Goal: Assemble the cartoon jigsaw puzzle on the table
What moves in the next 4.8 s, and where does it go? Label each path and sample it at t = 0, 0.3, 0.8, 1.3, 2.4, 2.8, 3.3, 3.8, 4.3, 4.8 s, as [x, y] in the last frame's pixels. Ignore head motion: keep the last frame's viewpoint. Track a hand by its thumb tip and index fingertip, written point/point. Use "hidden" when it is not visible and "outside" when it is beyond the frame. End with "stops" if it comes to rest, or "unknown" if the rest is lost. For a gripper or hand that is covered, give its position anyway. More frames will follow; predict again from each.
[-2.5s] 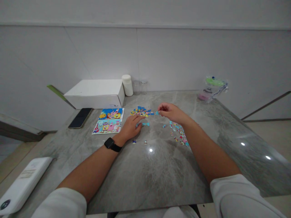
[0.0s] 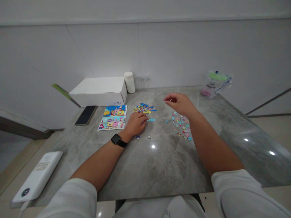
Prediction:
light blue puzzle piece: hidden hidden hidden hidden hidden [173, 117] [173, 115] [157, 120] stops
left hand: [146, 121]/[148, 121] [146, 121]/[148, 121] [146, 121]/[148, 121] [146, 121]/[148, 121] [140, 116]/[144, 113] [141, 117]/[145, 114] [144, 119]/[147, 117] [148, 124]/[151, 122] stops
right hand: [166, 102]/[164, 102] [179, 100]/[177, 100] [186, 117]/[183, 117] [169, 127]/[166, 126] [178, 118]/[175, 117] [174, 118]/[173, 117] [176, 117]/[174, 116] [158, 118]/[156, 119] stops

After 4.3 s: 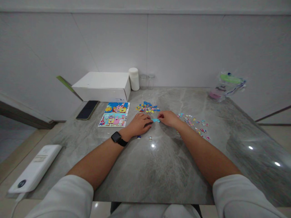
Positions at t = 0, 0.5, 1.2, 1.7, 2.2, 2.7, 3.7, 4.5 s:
blue and pink puzzle piece: hidden hidden hidden hidden hidden hidden [182, 104] [164, 120]
right hand: [160, 119]/[158, 119] [160, 118]/[159, 119] [160, 120]/[158, 119] [160, 119]/[158, 119] [163, 114]/[161, 114] [189, 107]/[188, 105] [180, 106]/[180, 104] [165, 119]/[163, 119]

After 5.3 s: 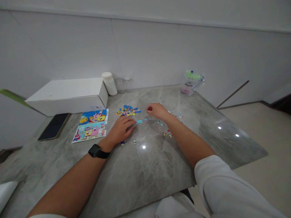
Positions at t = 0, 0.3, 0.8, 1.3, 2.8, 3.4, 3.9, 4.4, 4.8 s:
right hand: [147, 112]/[146, 112] [161, 97]/[160, 98] [173, 110]/[173, 110] [182, 114]/[176, 113] [186, 120]/[180, 121] [184, 119]/[176, 120] [186, 120]/[180, 122] [177, 126]/[173, 127] [179, 136]/[175, 133]

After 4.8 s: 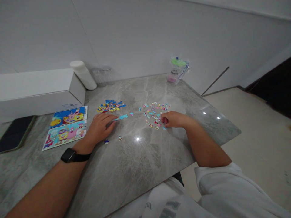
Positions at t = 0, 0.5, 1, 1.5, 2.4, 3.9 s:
turquoise puzzle piece: [164, 128] [164, 128] [164, 128] [148, 117] [109, 120] [110, 110]
left hand: [116, 122]/[118, 119] [115, 122]/[117, 118] [103, 115]/[105, 108] [101, 115]/[104, 110] [104, 119]/[106, 117] [104, 122]/[109, 123]
right hand: [166, 127]/[163, 124] [167, 129]/[164, 127] [167, 129]/[167, 129] [148, 117]/[151, 116] [112, 118]/[111, 119] [112, 109]/[111, 108]

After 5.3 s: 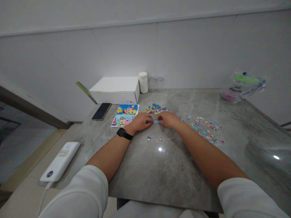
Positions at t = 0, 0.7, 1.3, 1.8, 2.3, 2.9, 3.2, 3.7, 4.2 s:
left hand: [152, 123]/[153, 124] [151, 123]/[156, 123] [151, 124]/[156, 123] [151, 123]/[157, 121] [149, 109]/[151, 106] [150, 129]/[154, 127] stops
right hand: [160, 122]/[158, 121] [163, 118]/[160, 117] [166, 123]/[165, 122] [166, 123]/[165, 122] [168, 111]/[168, 111] [209, 120]/[206, 118] [213, 119]/[210, 117] [214, 119]/[211, 116] [223, 122]/[221, 119]

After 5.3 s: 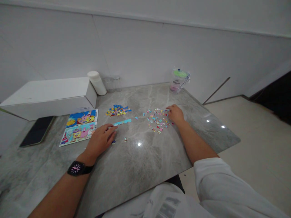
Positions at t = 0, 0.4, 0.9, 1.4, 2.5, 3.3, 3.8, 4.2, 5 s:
right hand: [170, 112]/[165, 110] [164, 112]/[160, 109] [154, 111]/[150, 110] [153, 112]/[147, 111] [152, 113]/[147, 112] [156, 113]/[150, 115] [159, 107]/[153, 103] [173, 100]/[167, 94] [165, 117]/[159, 117]

